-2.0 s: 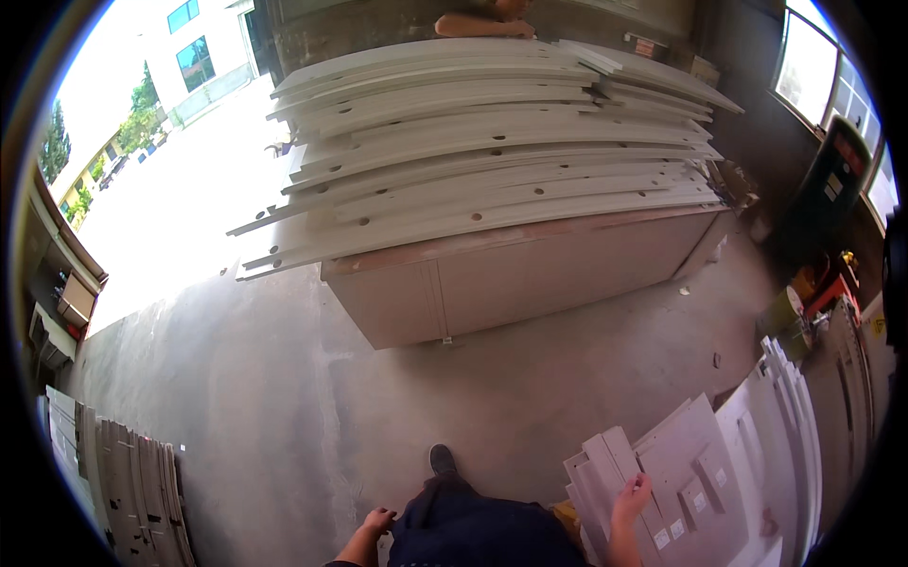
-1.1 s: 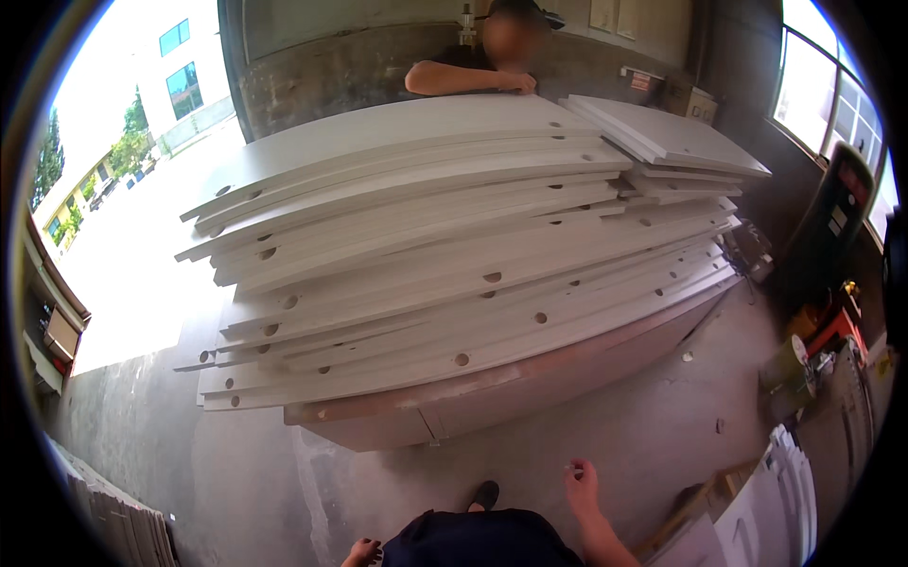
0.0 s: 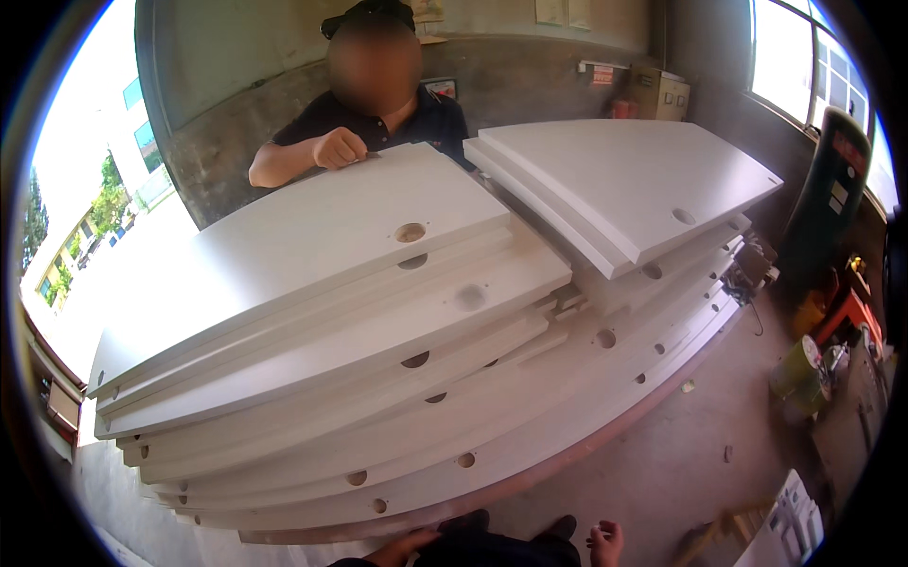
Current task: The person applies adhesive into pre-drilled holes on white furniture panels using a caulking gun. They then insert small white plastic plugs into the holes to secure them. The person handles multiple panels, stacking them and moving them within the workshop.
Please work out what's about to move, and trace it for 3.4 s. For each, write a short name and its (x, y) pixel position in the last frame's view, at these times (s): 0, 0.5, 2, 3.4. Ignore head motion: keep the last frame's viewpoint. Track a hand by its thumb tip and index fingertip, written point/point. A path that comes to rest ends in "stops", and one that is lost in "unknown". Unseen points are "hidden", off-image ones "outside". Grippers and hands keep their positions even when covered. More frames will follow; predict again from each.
small round white plastic cap: (596, 536) (664, 489) (735, 270) (678, 292)
left hand: (440, 535)/(445, 535) (486, 531)/(483, 535) (533, 505)/(530, 508) (538, 522)/(539, 521)
right hand: (595, 526)/(599, 522) (662, 491)/(666, 484) (718, 275)/(712, 223) (660, 310)/(630, 249)

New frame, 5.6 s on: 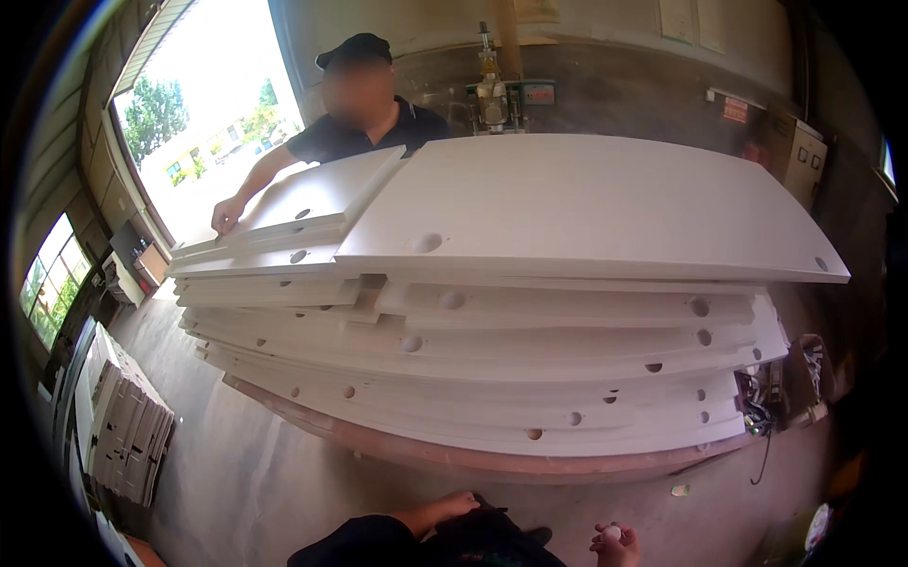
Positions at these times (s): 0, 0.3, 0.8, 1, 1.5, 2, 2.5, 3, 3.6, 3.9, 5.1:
small round white plastic cap: (611, 534) (602, 507) (585, 487) (583, 486) (570, 467) (662, 465) (684, 450) (722, 455) (738, 440) (798, 414) hidden
yellow caulking gun: hidden hidden hidden hidden hidden (790, 369) (782, 371) (784, 374) (817, 347) (838, 402) (853, 413)
left hand: (482, 505)/(476, 509) (552, 511)/(552, 509) (586, 485)/(590, 479) (588, 486)/(590, 483) (575, 473)/(566, 476) (663, 450)/(661, 457) (682, 441)/(683, 445) (721, 452)/(720, 453) (745, 428)/(749, 434) (810, 420)/(801, 415) (833, 402)/(826, 417)
right hand: (608, 533)/(610, 523) (606, 504)/(603, 498) (592, 487)/(587, 476) (590, 487)/(588, 479) (629, 460)/(629, 449) (744, 433)/(743, 429) (767, 408)/(780, 406) (766, 404)/(776, 400) (792, 433)/(802, 424) (815, 445)/(815, 444) unknown

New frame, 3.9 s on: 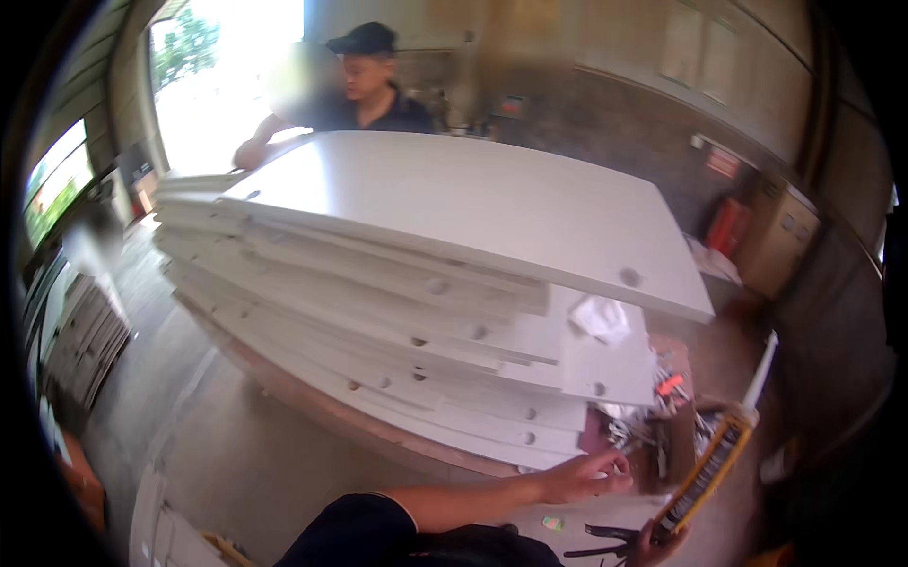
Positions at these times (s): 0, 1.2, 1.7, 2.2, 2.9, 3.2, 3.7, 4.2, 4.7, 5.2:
small round white plastic cap: (610, 469) hidden (662, 456) (669, 433) (666, 436) stops
yellow caulking gun: (702, 479) (711, 505) (725, 514) (714, 527) (712, 520) stops
left hand: (621, 483)/(622, 473) (702, 477)/(692, 491) (661, 446)/(670, 452) (661, 421)/(672, 428) (658, 425)/(670, 429) stops
right hand: (666, 520)/(668, 519) outside outside outside outside outside outside outside outside outside

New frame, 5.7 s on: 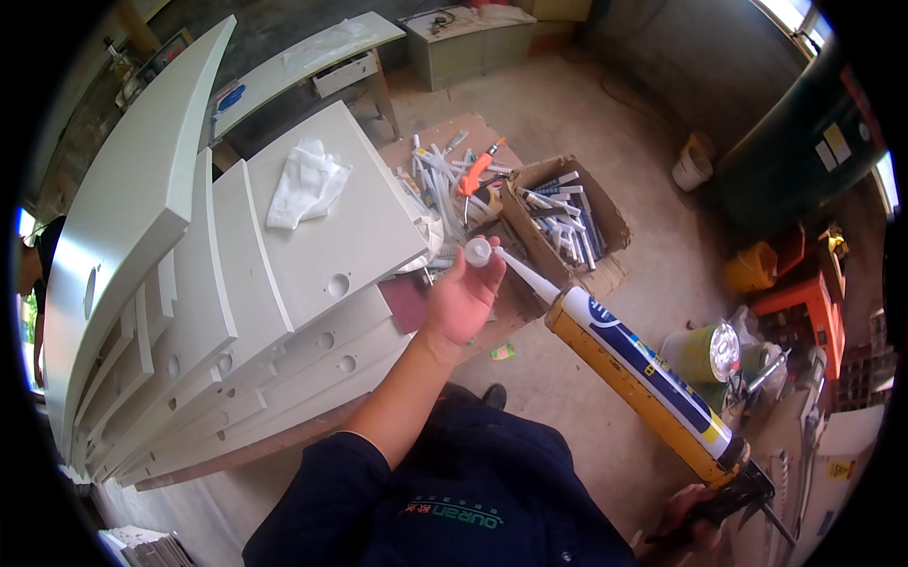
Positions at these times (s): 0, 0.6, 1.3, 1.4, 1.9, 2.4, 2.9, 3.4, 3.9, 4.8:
small round white plastic cap: (478, 251) (431, 333) (349, 439) (339, 443) (250, 490) (98, 489) hidden hidden hidden hidden
yellow caulking gun: (647, 384) (596, 285) (472, 250) (469, 253) (493, 257) hidden hidden hidden hidden hidden
left hand: (457, 250)/(479, 240) (409, 329)/(432, 321) (329, 438)/(348, 426) (320, 444)/(338, 432) (242, 499)/(243, 482) (100, 501)/(98, 487) unknown
right hand: (705, 517)/(691, 500) (641, 426)/(640, 369) (512, 339)/(505, 300) (503, 330)/(496, 298) (504, 306)/(507, 314) (451, 356)/(449, 362) (397, 422)/(403, 425) (415, 429)/(423, 432) (419, 426)/(429, 428) (425, 432)/(433, 433)

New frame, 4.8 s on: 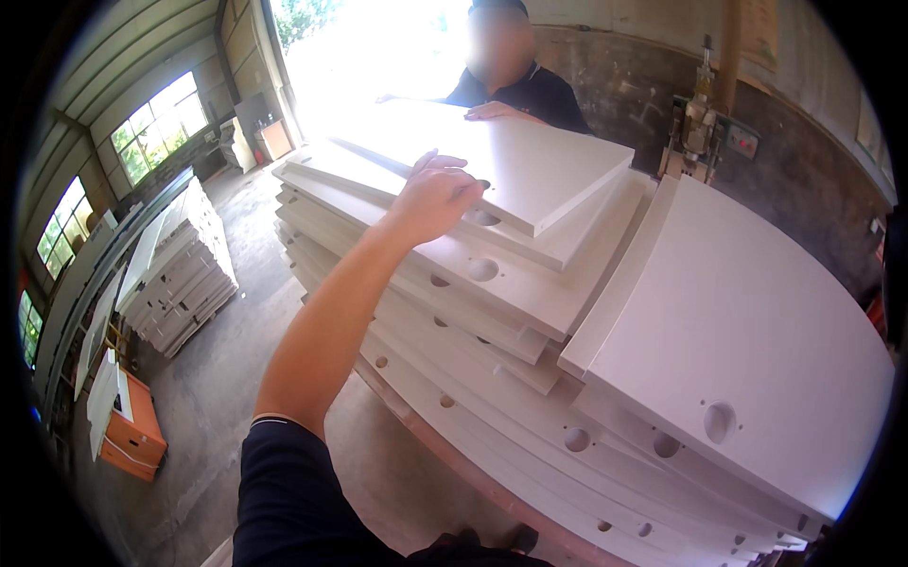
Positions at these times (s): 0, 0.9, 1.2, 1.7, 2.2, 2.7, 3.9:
left hand: (476, 189)/(478, 190) (448, 370)/(454, 338) (426, 509)/(423, 497) (456, 547)/(455, 535) (462, 549)/(460, 538) (475, 557)/(472, 542) outside
right hand: outside outside outside outside outside outside (571, 545)/(570, 543)

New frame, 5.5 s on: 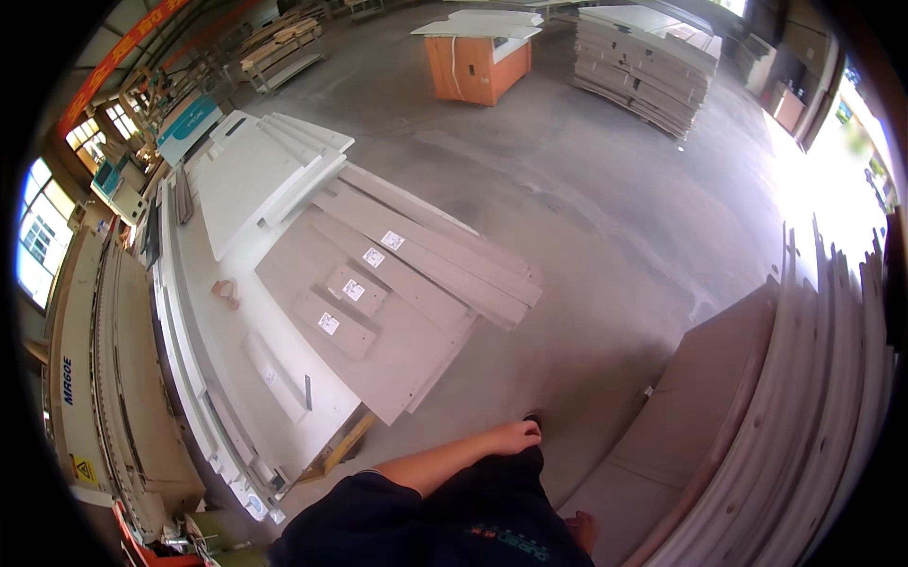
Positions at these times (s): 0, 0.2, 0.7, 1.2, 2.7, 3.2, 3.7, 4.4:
white door panel with hinge holes: (244, 180) (244, 180) (244, 180) (244, 180) (241, 180) (249, 182) (257, 162) (264, 173)
left hand: (538, 437)/(536, 435) (580, 361)/(580, 365) (562, 230)/(567, 237) (460, 171)/(467, 176) (280, 231)/(298, 244) (311, 229)/(327, 239) (326, 193)/(344, 201) (306, 202)/(330, 209)
right hand: (578, 512)/(576, 512) (649, 436)/(646, 436) (658, 230)/(654, 234) (582, 154)/(582, 161) (249, 142)/(248, 141) (254, 146)/(253, 145) (260, 134)/(259, 134) (242, 146)/(248, 154)

